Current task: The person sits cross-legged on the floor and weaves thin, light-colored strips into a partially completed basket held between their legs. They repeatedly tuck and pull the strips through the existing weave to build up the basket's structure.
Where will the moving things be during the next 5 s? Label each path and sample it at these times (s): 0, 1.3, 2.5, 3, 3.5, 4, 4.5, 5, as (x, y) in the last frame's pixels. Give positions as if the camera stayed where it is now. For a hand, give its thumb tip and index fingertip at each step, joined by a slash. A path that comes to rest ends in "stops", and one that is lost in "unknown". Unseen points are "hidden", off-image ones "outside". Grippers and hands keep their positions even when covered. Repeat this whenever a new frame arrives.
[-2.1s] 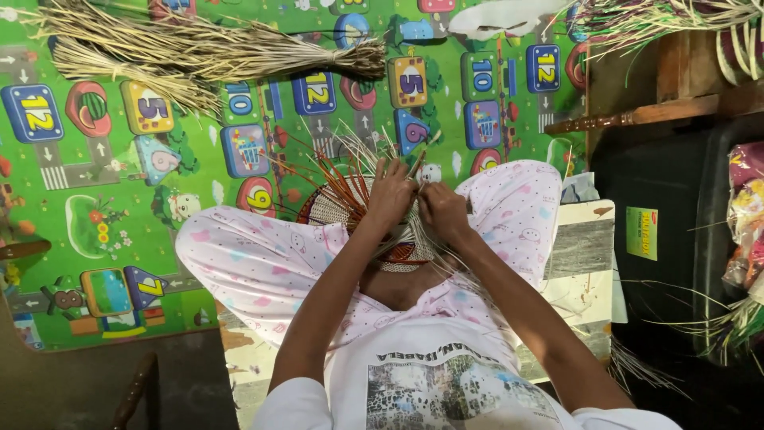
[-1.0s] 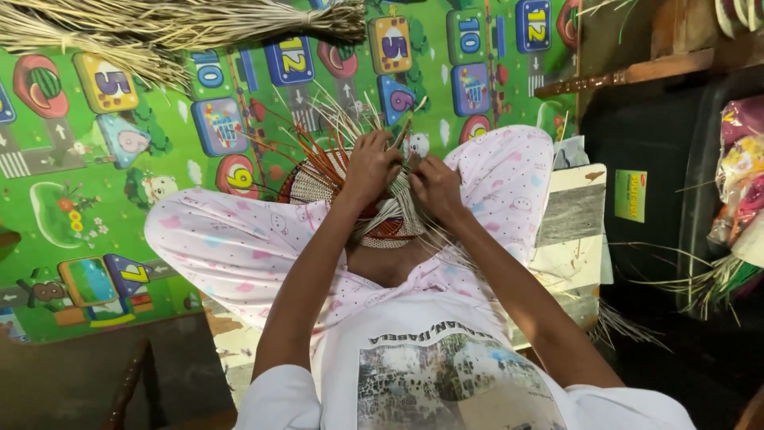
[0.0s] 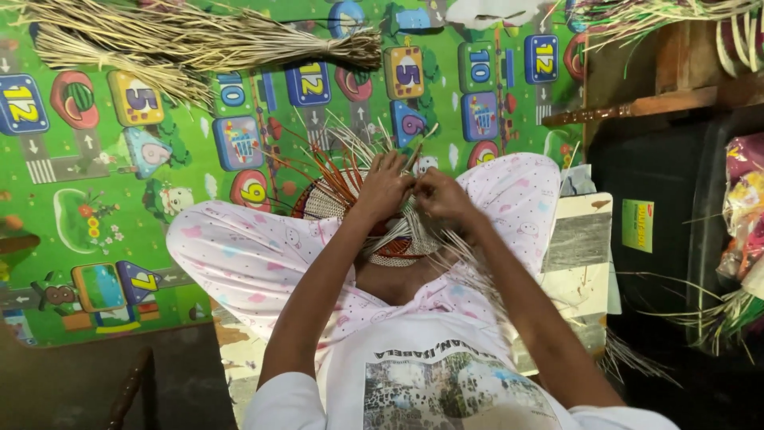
left hand: (412, 187)/(412, 181) (418, 189)/(411, 186) (416, 190)/(411, 189) (404, 104)/(376, 23) outside (423, 181)/(421, 179) (422, 188)/(414, 182) (423, 167)/(418, 171)
right hand: (417, 198)/(417, 189) (423, 186)/(422, 187) (422, 179)/(422, 177) (423, 184)/(421, 182) (447, 163)/(445, 166) (419, 173)/(417, 177) (414, 180)/(412, 186) (419, 185)/(414, 181)

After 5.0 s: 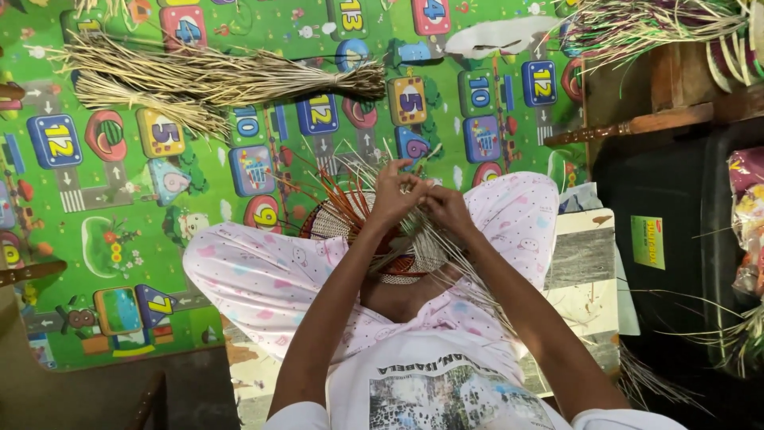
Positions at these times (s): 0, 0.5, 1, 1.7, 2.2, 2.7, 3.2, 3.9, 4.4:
left hand: (425, 189)/(420, 193) (416, 204)/(408, 204) (415, 208)/(409, 210) (415, 210)/(409, 209) (418, 210)/(409, 210) (398, 140)/(373, 123) (267, 2)/outside (427, 212)/(421, 204) (421, 207)/(417, 205)

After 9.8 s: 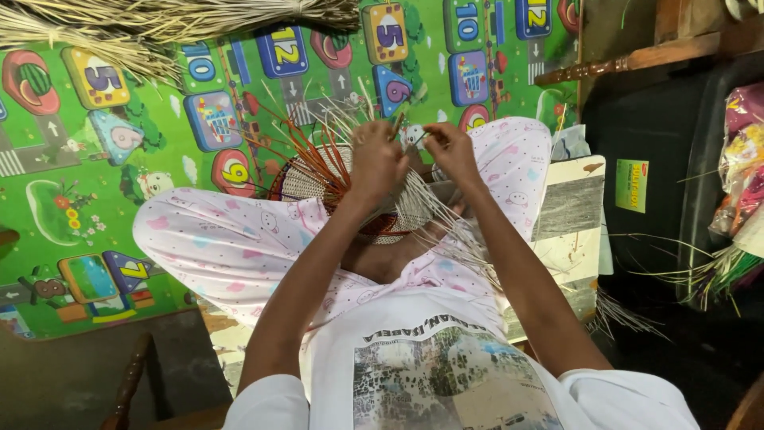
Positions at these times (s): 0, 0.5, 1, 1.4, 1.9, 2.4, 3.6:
left hand: (406, 158)/(400, 160) (410, 163)/(403, 173) (413, 142)/(413, 152) (396, 171)/(387, 165) (402, 166)/(393, 167) (392, 162)/(386, 160) (389, 166)/(391, 157)
right hand: (423, 140)/(422, 130) (418, 147)/(415, 137) (405, 162)/(401, 161) (396, 157)/(396, 164) (430, 139)/(429, 125) (426, 137)/(418, 144) (407, 153)/(408, 155)

